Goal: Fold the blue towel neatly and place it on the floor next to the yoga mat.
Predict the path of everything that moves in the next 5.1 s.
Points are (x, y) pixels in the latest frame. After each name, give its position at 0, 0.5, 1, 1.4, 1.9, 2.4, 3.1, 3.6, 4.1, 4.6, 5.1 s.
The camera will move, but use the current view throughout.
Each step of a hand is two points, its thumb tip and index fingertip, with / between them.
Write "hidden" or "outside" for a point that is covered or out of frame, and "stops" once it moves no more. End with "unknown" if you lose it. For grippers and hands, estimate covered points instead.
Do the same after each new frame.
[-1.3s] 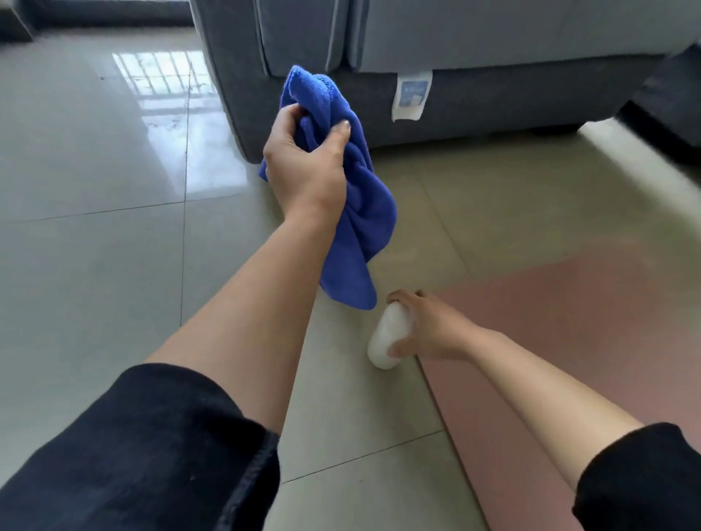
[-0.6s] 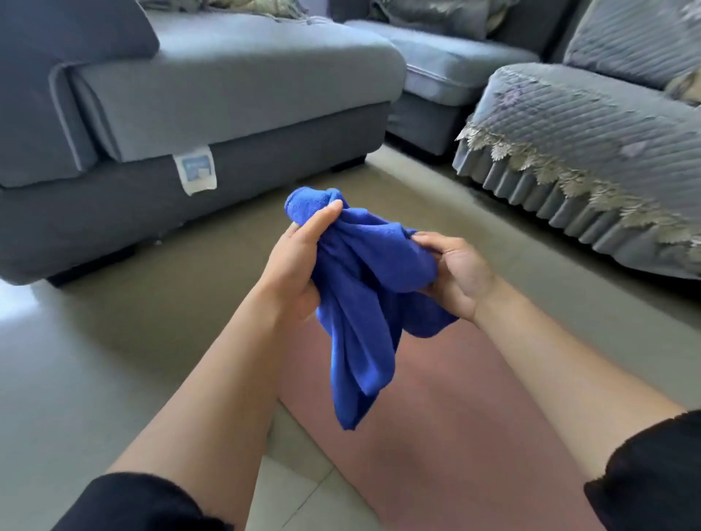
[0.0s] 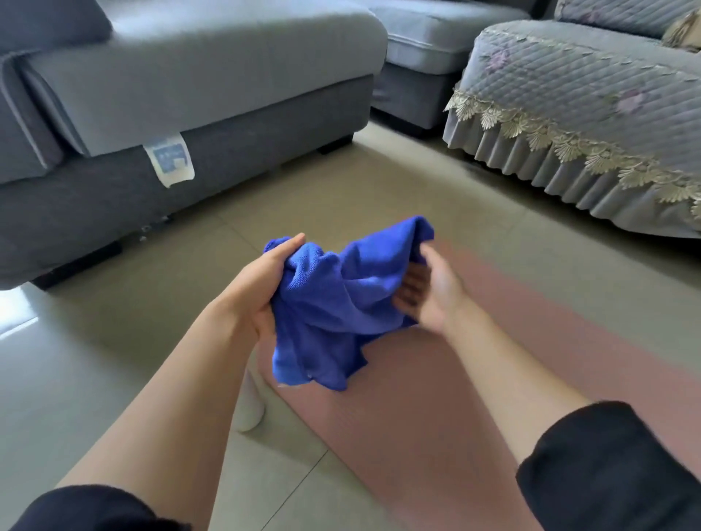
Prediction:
blue towel: (340, 298) (329, 333) (312, 370) (321, 351) (423, 302) (470, 277) (471, 223) (467, 348) (434, 391) (448, 422) (448, 358)
left hand: (312, 238)/(301, 255) (284, 284)/(302, 283) (282, 323)/(277, 333) (260, 293)/(276, 296) (313, 208)/(306, 206) (316, 188)/(322, 144) (357, 124)/(353, 87) (356, 366)/(386, 346) (364, 472)/(348, 454) (367, 519)/(364, 511) (365, 308)/(366, 306)
right hand: (414, 244)/(400, 255) (410, 310)/(419, 310) (331, 376)/(331, 385) (411, 313)/(407, 317) (505, 199)/(505, 206) (611, 239)/(596, 217) (635, 161)/(653, 137) (597, 361)/(599, 352) (532, 463)/(556, 475) (584, 509)/(577, 506) (538, 327)/(538, 328)

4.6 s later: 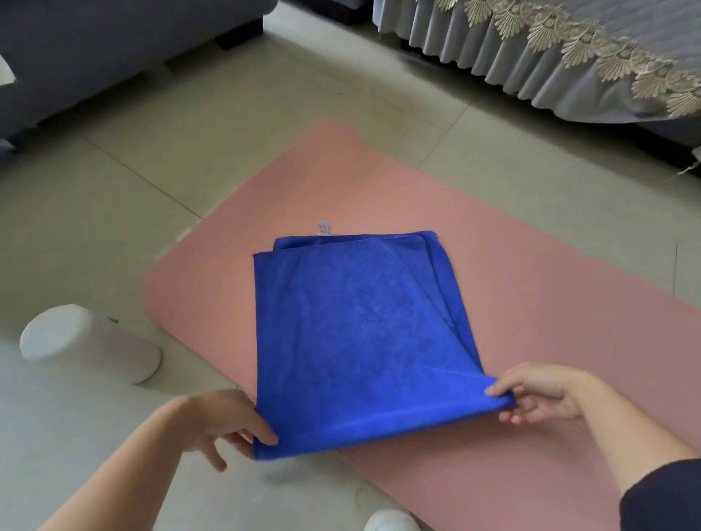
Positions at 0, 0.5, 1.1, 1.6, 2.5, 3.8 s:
blue towel: (361, 342) (361, 277) (353, 278) (303, 269) (238, 279) (44, 464)
left hand: (268, 450)/(271, 440) (258, 231)/(259, 229) (284, 316)/(270, 321) (264, 315)/(270, 317) (173, 298)/(178, 289) (5, 501)/outside
right hand: (490, 402)/(486, 400) (459, 233)/(459, 233) (430, 292)/(444, 300) (302, 279)/(307, 271) (253, 224)/(253, 215) (100, 438)/(127, 399)

